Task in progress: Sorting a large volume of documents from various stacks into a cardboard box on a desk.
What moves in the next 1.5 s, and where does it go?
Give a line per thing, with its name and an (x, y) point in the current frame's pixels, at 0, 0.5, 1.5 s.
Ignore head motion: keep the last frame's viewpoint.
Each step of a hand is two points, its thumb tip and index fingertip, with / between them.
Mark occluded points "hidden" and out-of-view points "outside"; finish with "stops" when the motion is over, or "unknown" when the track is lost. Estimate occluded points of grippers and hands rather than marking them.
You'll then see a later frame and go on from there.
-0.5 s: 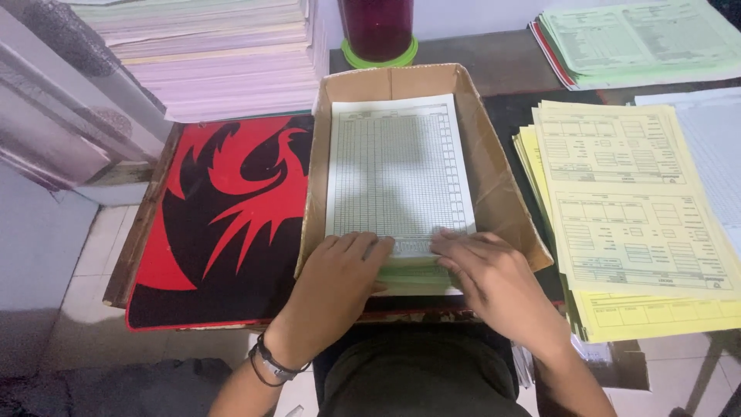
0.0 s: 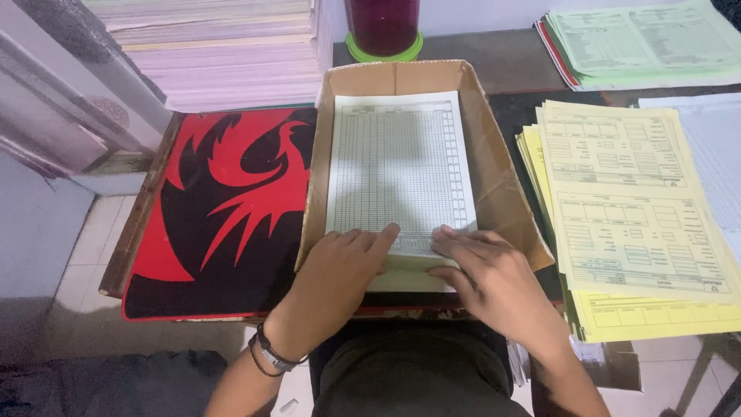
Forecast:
left hand: (371, 261)/(394, 230) (351, 267)/(392, 239) (391, 296)/(390, 239)
right hand: (439, 274)/(432, 245) (448, 267)/(432, 245) (433, 291)/(430, 248)

